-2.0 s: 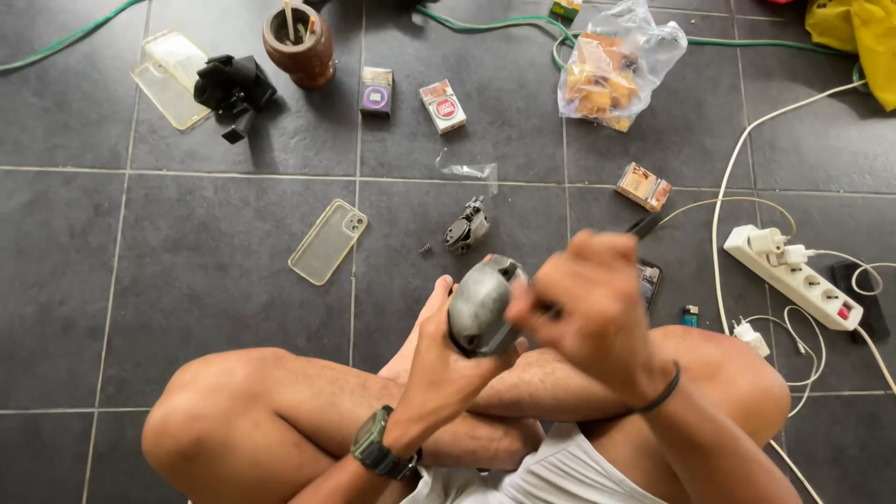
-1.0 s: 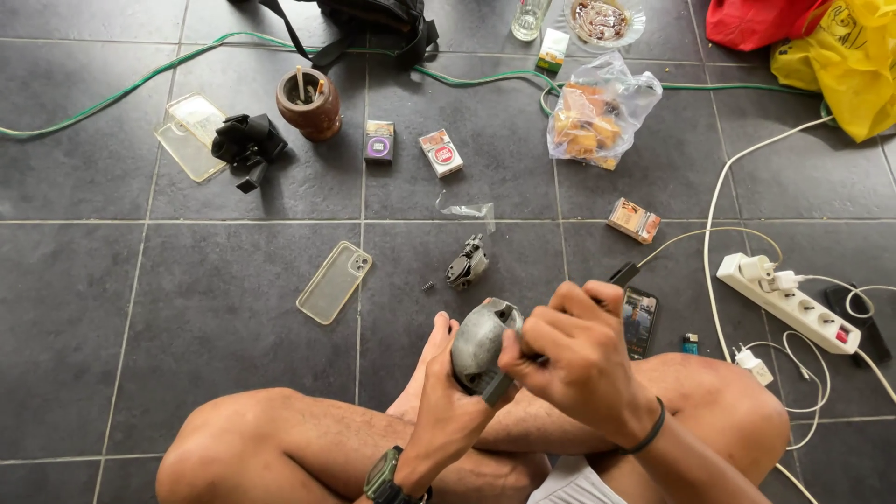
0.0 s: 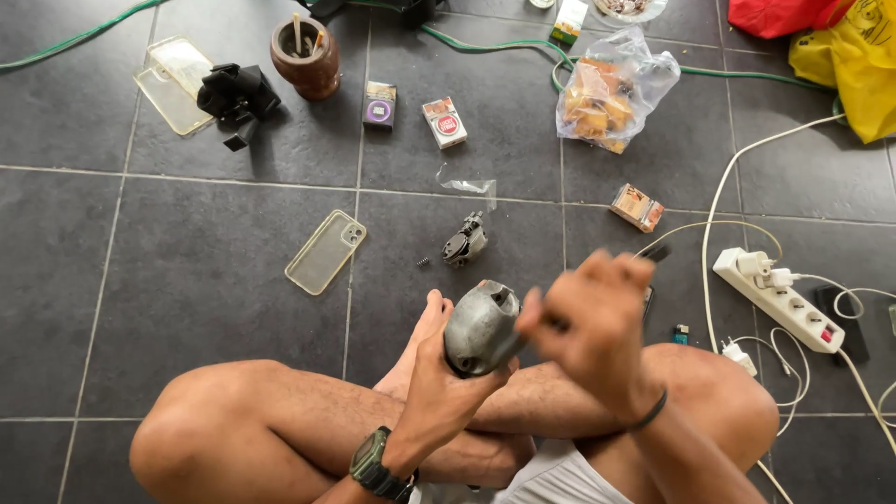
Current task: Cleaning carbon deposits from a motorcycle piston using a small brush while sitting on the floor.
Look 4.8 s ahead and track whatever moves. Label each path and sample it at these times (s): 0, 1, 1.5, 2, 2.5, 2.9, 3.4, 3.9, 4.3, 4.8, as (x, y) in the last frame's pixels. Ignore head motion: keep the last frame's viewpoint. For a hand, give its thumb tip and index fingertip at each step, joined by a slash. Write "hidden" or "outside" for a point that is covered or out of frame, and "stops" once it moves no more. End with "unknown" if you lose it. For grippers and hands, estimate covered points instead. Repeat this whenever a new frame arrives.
small black-handled brush: (581, 308) (594, 298) (592, 300) (600, 295) (606, 290) (560, 344) (568, 341) (576, 335) (606, 305) (604, 307)
left hand: (516, 361)/(497, 305) (517, 368)/(493, 296) (518, 369)/(488, 297) (528, 368)/(506, 303) (526, 370)/(498, 297) (522, 349)/(518, 331) (529, 353)/(522, 317) (539, 350)/(525, 353) (533, 374)/(513, 310) (533, 375)/(515, 313)
right hand: (535, 288)/(564, 325) (553, 283)/(579, 324) (552, 282)/(576, 325) (557, 277)/(585, 322) (564, 272)/(590, 320) (506, 335)/(543, 375) (511, 329)/(545, 369) (521, 326)/(553, 363) (559, 285)/(583, 330) (558, 291)/(581, 330)

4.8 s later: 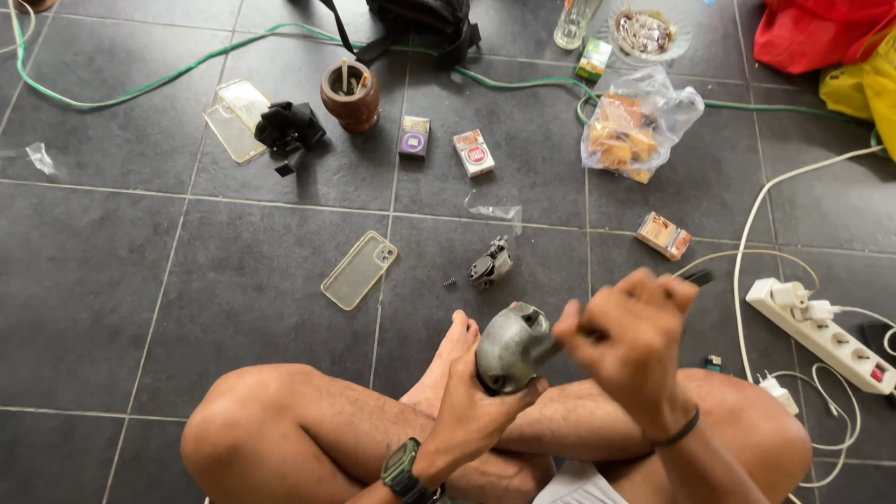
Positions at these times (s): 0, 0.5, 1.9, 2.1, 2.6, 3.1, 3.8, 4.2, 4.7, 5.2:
small black-handled brush: (616, 315) (607, 314) (602, 339) (616, 312) (610, 324) (591, 342) (577, 355) (613, 321) (586, 345) (575, 356)
left hand: (548, 381)/(531, 322) (543, 375)/(518, 308) (547, 383)/(515, 306) (540, 380)/(510, 304) (540, 383)/(515, 303) (537, 389)/(527, 332) (541, 382)/(525, 346) (533, 380)/(524, 356) (528, 379)/(522, 311) (539, 379)/(528, 317)
right hand: (572, 299)/(594, 337) (566, 297)/(589, 334) (558, 317)/(582, 356) (574, 293)/(599, 336) (563, 305)/(585, 344) (540, 328)/(568, 357) (523, 342)/(549, 378) (566, 301)/(586, 340) (530, 334)/(554, 362) (527, 339)/(554, 379)

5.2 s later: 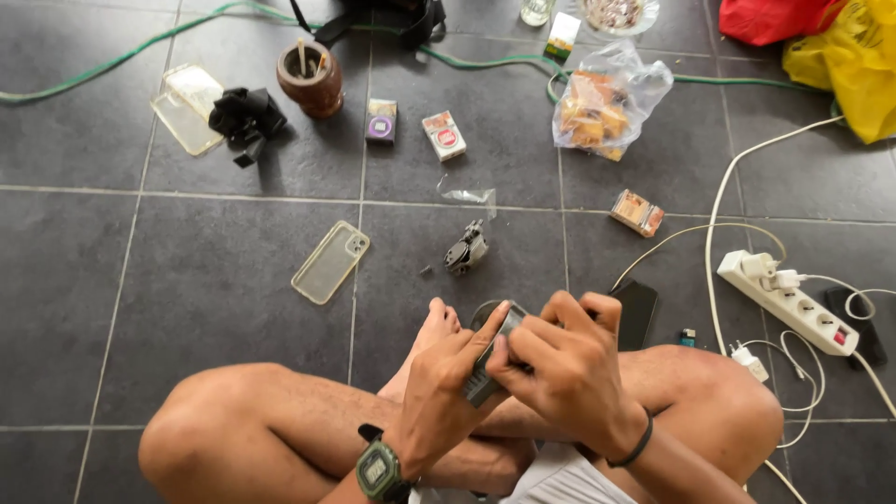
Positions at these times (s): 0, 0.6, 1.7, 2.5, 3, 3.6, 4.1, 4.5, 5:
small black-handled brush: (550, 344) (551, 334) (546, 337) (571, 324) (580, 316) (553, 337) (576, 317) (564, 329) (549, 342)
left hand: (517, 368)/(503, 305) (500, 354)/(498, 301) (505, 356)/(501, 307) (502, 356)/(497, 304) (498, 360)/(497, 303) (502, 358)/(496, 303) (504, 368)/(488, 306) (496, 366)/(488, 301) (504, 354)/(499, 303)
right hand: (502, 329)/(530, 369) (498, 329)/(525, 356) (501, 325)/(531, 362) (514, 313)/(540, 350) (529, 300)/(548, 332) (502, 324)/(530, 362) (528, 303)/(550, 336) (515, 314)/(543, 349) (502, 330)/(533, 371)

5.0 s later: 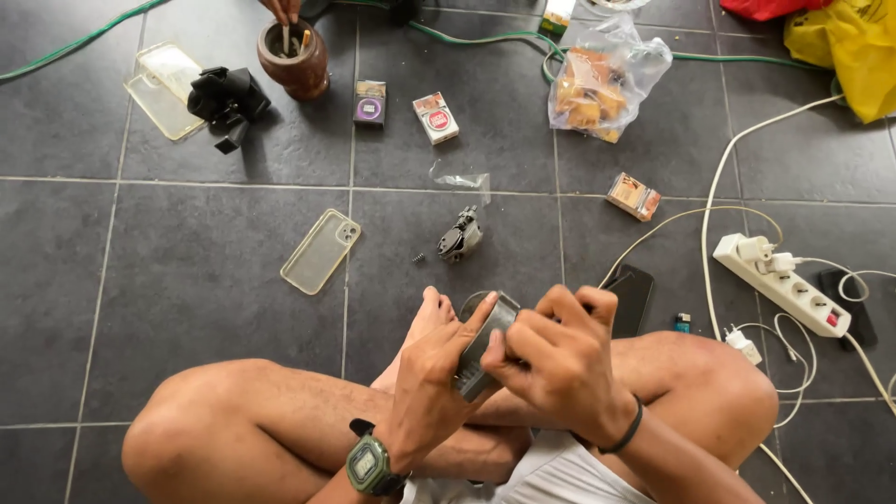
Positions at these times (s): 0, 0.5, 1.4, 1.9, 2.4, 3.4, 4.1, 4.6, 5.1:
grey rounded metal engine part: (484, 339) (486, 338) (486, 336) (485, 338) (470, 328) (474, 331) (470, 335) (500, 367) (389, 344)
small black-handled brush: (546, 335) (562, 328) (566, 317) (553, 332) (547, 342) (553, 332) (591, 296) (572, 390) (462, 439)
left hand: (500, 347)/(494, 295) (503, 357)/(492, 293) (499, 368)/(492, 343) (504, 356)/(493, 316) (497, 348)/(471, 304) (504, 348)/(479, 286) (509, 370)/(475, 286) (524, 436)/(494, 326) (368, 404)/(416, 370)
right hand: (497, 323)/(530, 364) (515, 313)/(544, 348) (511, 304)/(534, 338) (505, 322)/(536, 358) (493, 336)/(530, 372) (506, 321)/(536, 354) (553, 273)/(577, 319) (547, 359)/(571, 408) (467, 473)/(455, 416)

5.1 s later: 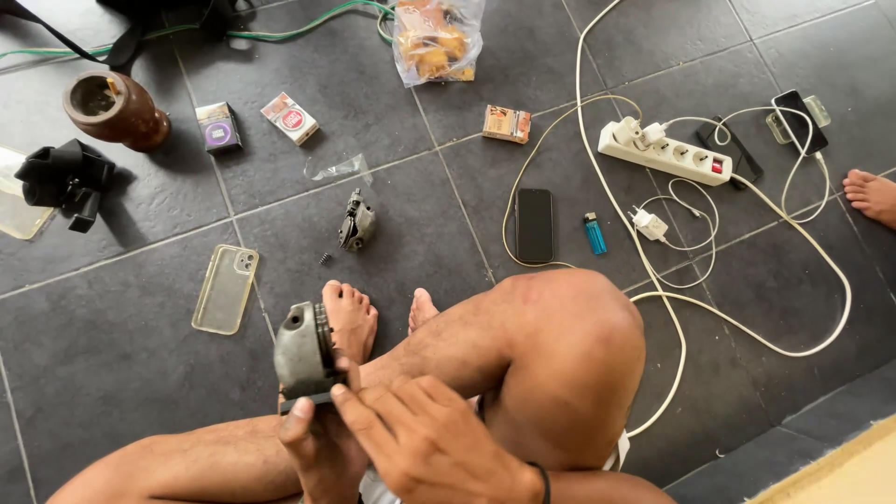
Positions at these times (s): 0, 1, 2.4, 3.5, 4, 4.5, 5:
grey rounded metal engine part: (304, 350) (274, 351) (334, 338) (295, 391) (301, 343) (347, 325) (362, 315)
small black-handled brush: (350, 406) (347, 419) (429, 327) (398, 322) (376, 292) (413, 292) (408, 301)
blue lighter: (595, 235) (595, 209) hidden hidden hidden hidden hidden
left hand: (298, 412)/(345, 363) (288, 377)/(296, 349) (377, 349)/(320, 292) (359, 413)/(317, 365) (355, 360)/(327, 351) (393, 339)/(364, 326) (404, 316)/(380, 306)
right hand: (362, 433)/(338, 389) (593, 220)/(611, 225) (373, 344)/(411, 331) (345, 396)/(388, 348) (338, 342)/(346, 324) (362, 328)/(391, 312) (380, 331)/(398, 315)

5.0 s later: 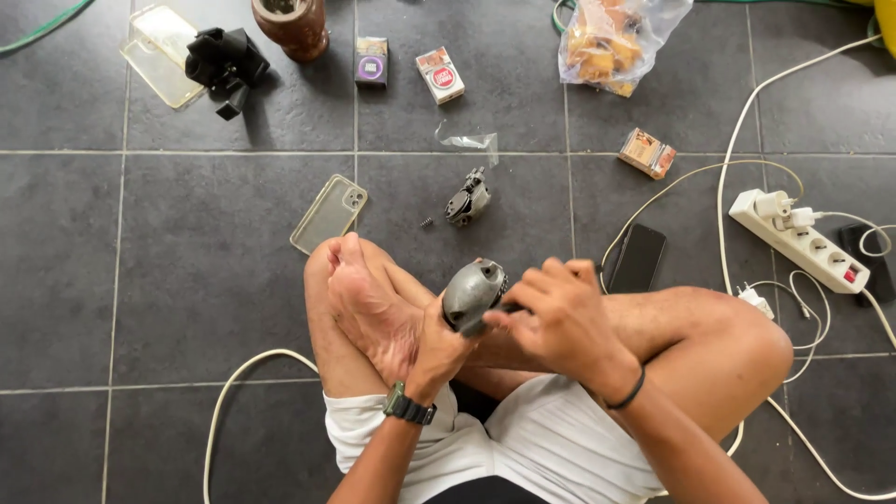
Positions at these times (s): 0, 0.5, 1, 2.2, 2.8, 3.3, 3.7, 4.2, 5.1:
small black-handled brush: (525, 300) (527, 294) (548, 282) (555, 279) (553, 275) (555, 278) (534, 306) (530, 311) (537, 274)
left hand: (519, 313)/(491, 292) (505, 304)/(483, 290) (510, 304)/(482, 296) (506, 307)/(482, 293) (508, 309)/(484, 291) (508, 306)/(482, 292) (504, 313)/(480, 290) (510, 314)/(480, 296) (485, 312)/(462, 271)
right hand: (488, 317)/(509, 308) (482, 305)/(504, 301) (494, 293)/(516, 288) (502, 290)/(523, 285) (503, 289)/(525, 284) (513, 285)/(535, 281) (491, 319)/(511, 309) (488, 323)/(509, 315) (495, 278)/(520, 275)

